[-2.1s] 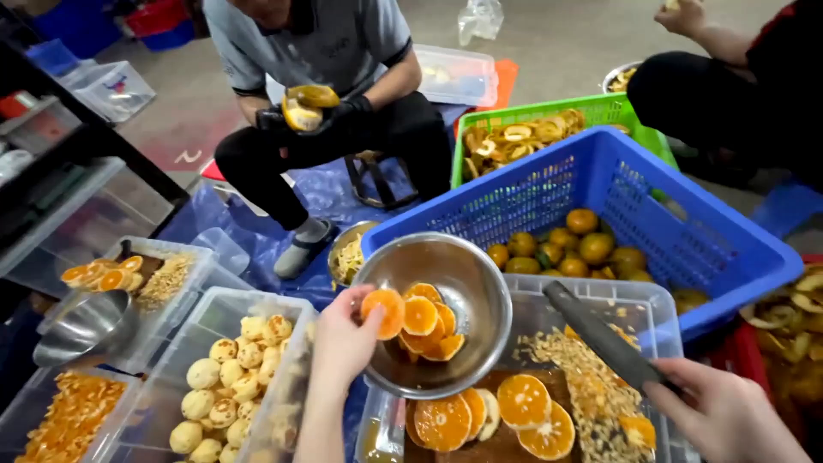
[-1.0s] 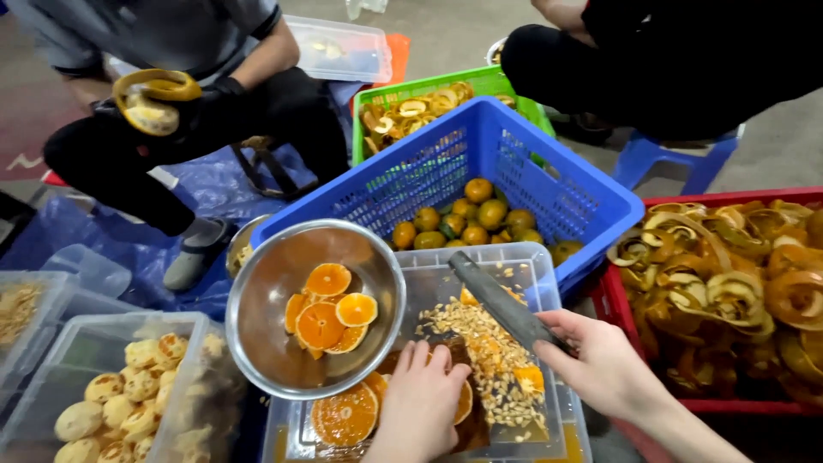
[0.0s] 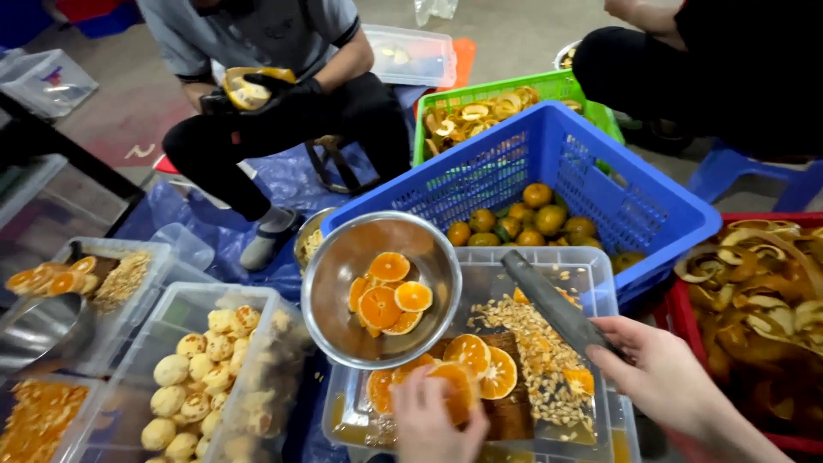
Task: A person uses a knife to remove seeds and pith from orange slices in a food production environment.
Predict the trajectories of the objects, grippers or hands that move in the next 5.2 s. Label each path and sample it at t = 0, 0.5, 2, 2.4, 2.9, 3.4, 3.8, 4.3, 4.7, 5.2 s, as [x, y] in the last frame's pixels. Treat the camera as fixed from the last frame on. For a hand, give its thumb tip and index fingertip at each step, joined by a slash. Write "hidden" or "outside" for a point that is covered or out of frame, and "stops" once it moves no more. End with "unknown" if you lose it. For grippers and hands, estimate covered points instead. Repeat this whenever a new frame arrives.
black-bladed knife: [556, 309] [561, 304] [555, 309] [552, 322] [570, 290] [555, 303] [569, 313] [566, 312] [566, 320] [573, 312]
thick orange slice: [388, 388] [416, 377] [393, 383] [403, 400] [513, 303] [500, 289] [495, 286] [492, 285] [493, 287] [500, 293]
large orange slice: [451, 390] [488, 372] stops
left hand: [474, 404]/[451, 392] [424, 381]/[383, 372] [405, 390]/[364, 375] [415, 402]/[389, 400] [511, 306]/[497, 291] [500, 295]/[483, 288] [497, 290]/[474, 286] [494, 290]/[474, 285] [495, 289]/[475, 284] [499, 292]/[481, 276]
right hand: [591, 351]/[581, 331] [593, 351]/[591, 323] [590, 352]/[583, 331] [575, 352]/[577, 347] [582, 327]/[577, 321] [578, 335]/[574, 309] [599, 343]/[588, 312] [598, 340]/[582, 314] [597, 349]/[584, 321] [605, 342]/[587, 316]

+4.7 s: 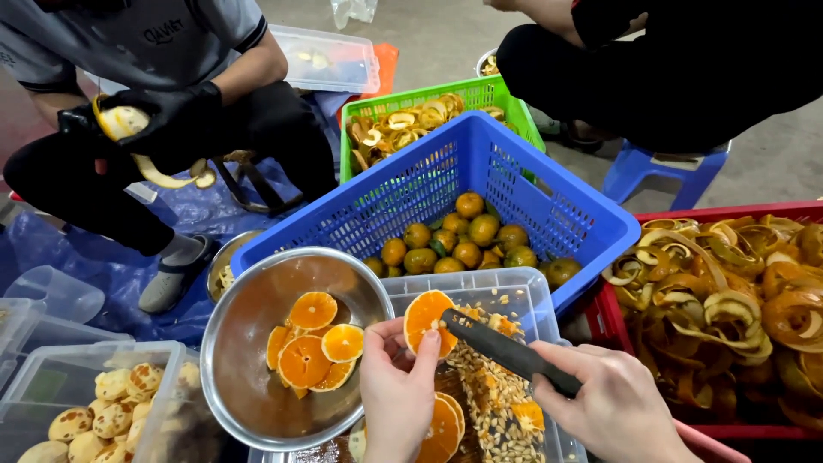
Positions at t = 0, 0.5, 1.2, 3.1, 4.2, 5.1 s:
black-bladed knife: [509, 351] [516, 345] [517, 354] [510, 331] [499, 334] [528, 335]
thick orange slice: [431, 324] [438, 331] [434, 327] [438, 336] [266, 344] [266, 344]
small orange end piece: hidden hidden hidden hidden [351, 436] [334, 433]
left hand: [432, 330]/[410, 325] [436, 335]/[416, 315] [419, 334]/[413, 316] [413, 333]/[409, 304] [367, 461]/[324, 418] [329, 449]/[319, 406]
right hand: [543, 381]/[527, 350] [551, 374]/[530, 347] [553, 376]/[536, 354] [525, 367]/[507, 343] [515, 381]/[501, 342] [549, 382]/[528, 343]

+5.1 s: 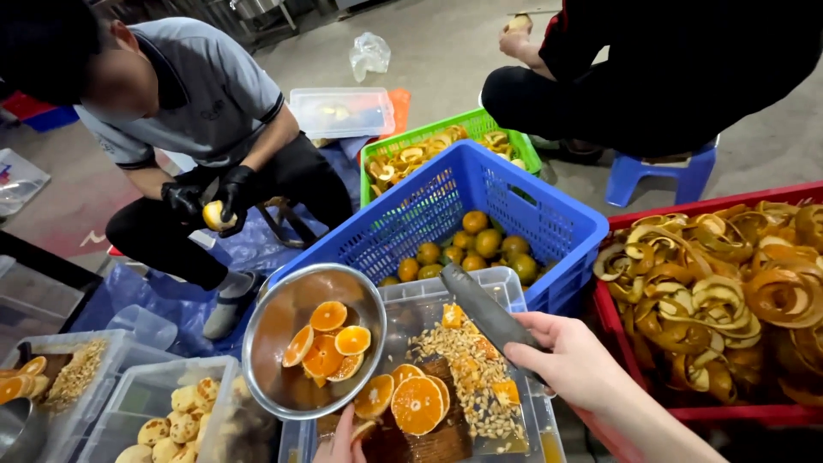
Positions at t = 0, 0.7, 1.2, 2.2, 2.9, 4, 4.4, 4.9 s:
black-bladed knife: [491, 315] [484, 318] [495, 317] [501, 318] [488, 334] [488, 317] [486, 324] [491, 332]
small orange end piece: [364, 428] [444, 335] [438, 339] [307, 326] [294, 315] stops
large orange slice: [417, 404] [417, 404] [417, 404] [417, 404] [430, 407] [423, 323] [439, 337] [438, 327]
left hand: [360, 441]/[349, 403] [443, 339]/[435, 322] [436, 345]/[432, 326] [318, 321]/[306, 306] [429, 441]/[427, 369] [430, 325]/[411, 305] [442, 337]/[425, 316] [437, 326]/[424, 309]
right hand: [506, 350]/[496, 323] [506, 339]/[502, 322] [520, 340]/[511, 316] [520, 342]/[522, 317] [503, 352]/[501, 338] [484, 321]/[478, 329] [482, 329]/[472, 328] [506, 344]/[492, 312]

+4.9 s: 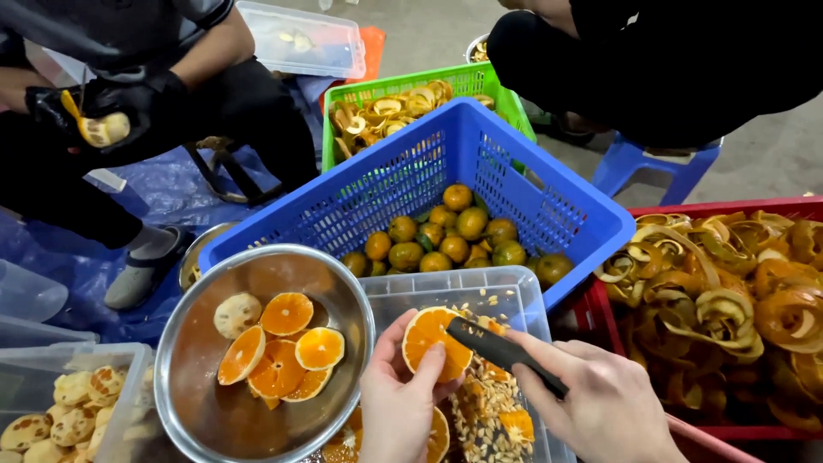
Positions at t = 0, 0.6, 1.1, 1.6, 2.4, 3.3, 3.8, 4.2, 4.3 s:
black-bladed knife: [507, 355] [508, 356] [504, 359] [498, 376] [512, 353] [508, 356] [510, 355] [503, 357] [502, 358]
large orange slice: [437, 343] [434, 345] [437, 353] [436, 347] [441, 349] [442, 352] [437, 354] [438, 358] [438, 361]
left hand: [438, 344]/[417, 315] [433, 346]/[409, 315] [438, 352]/[420, 314] [431, 348]/[418, 307] [445, 351]/[432, 323] stops
right hand: [526, 372]/[510, 330] [529, 370]/[519, 338] [527, 371]/[519, 355] [516, 380]/[510, 362] [532, 373]/[519, 343] [529, 369]/[517, 347] [533, 367]/[525, 345] [529, 366]/[523, 353] [528, 367]/[522, 357]

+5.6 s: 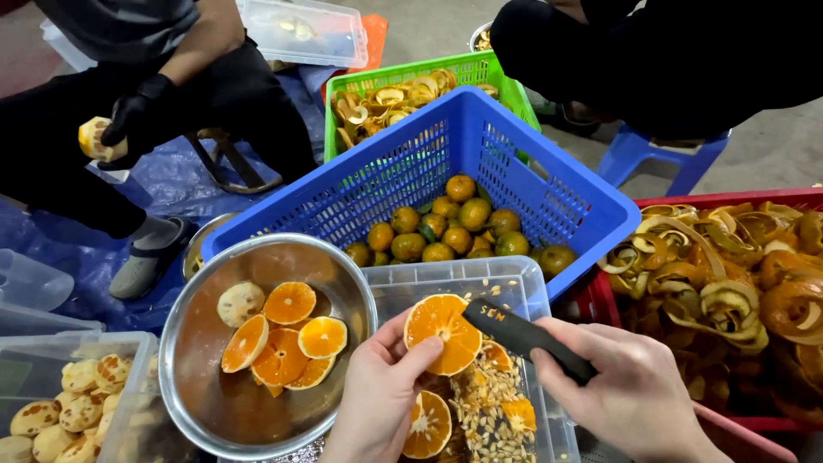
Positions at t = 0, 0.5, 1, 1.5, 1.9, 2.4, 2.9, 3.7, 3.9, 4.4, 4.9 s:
black-bladed knife: [527, 338] [519, 343] [515, 362] [521, 354] [523, 351] [537, 333] [528, 343] [525, 348] [521, 369] [548, 336] [533, 338]
large orange slice: [442, 333] [449, 345] [450, 348] [453, 343] [456, 338] [459, 337] [460, 342] [461, 343] [460, 338] [449, 336] [455, 342]
left hand: [440, 338]/[433, 308] [449, 347]/[438, 305] [449, 354]/[439, 309] [448, 344]/[437, 299] [444, 335]/[439, 301] [456, 347]/[446, 306] [460, 349]/[446, 303] [449, 341]/[449, 307] [445, 336]/[444, 304] [443, 335]/[430, 295] [454, 346]/[442, 304]
right hand: [549, 355]/[533, 333] [542, 353]/[533, 330] [547, 362]/[533, 370] [544, 356]/[538, 351] [545, 356]/[536, 359] [556, 345]/[553, 323] [552, 345]/[543, 339] [549, 352]/[541, 349] [546, 372]/[533, 360] [572, 357]/[582, 373] [549, 354]/[548, 326]

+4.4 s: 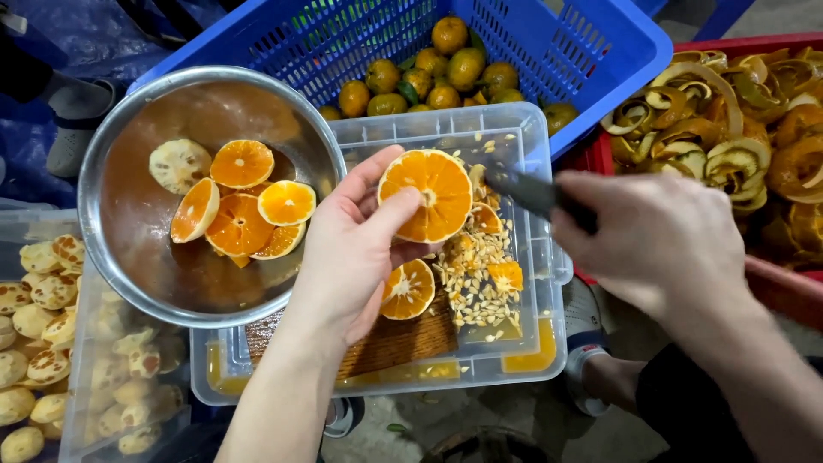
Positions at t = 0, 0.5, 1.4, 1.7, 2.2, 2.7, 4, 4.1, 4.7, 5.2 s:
black-bladed knife: [538, 195] [524, 193] [523, 202] [505, 235] [534, 186] [538, 179] [536, 180] [536, 180] [510, 205] [509, 206]
large orange slice: [424, 195] [431, 201] [434, 208] [437, 204] [442, 203] [439, 200] [447, 204] [447, 204] [435, 196] [435, 200]
left hand: [417, 192]/[402, 149] [430, 204]/[416, 159] [422, 199]/[420, 163] [421, 198]/[425, 164] [429, 202]/[432, 165] [432, 205]/[416, 163] [424, 193]/[450, 180] [425, 193]/[451, 180] [420, 187]/[430, 177] [426, 193]/[431, 179]
right hand: [562, 217]/[570, 233] [540, 210]/[543, 179] [546, 206]/[542, 195] [531, 232]/[516, 230] [554, 203]/[556, 175] [558, 200]/[554, 175] [557, 201]/[556, 170] [557, 201]/[554, 171] [540, 208]/[530, 209] [538, 208]/[532, 206]

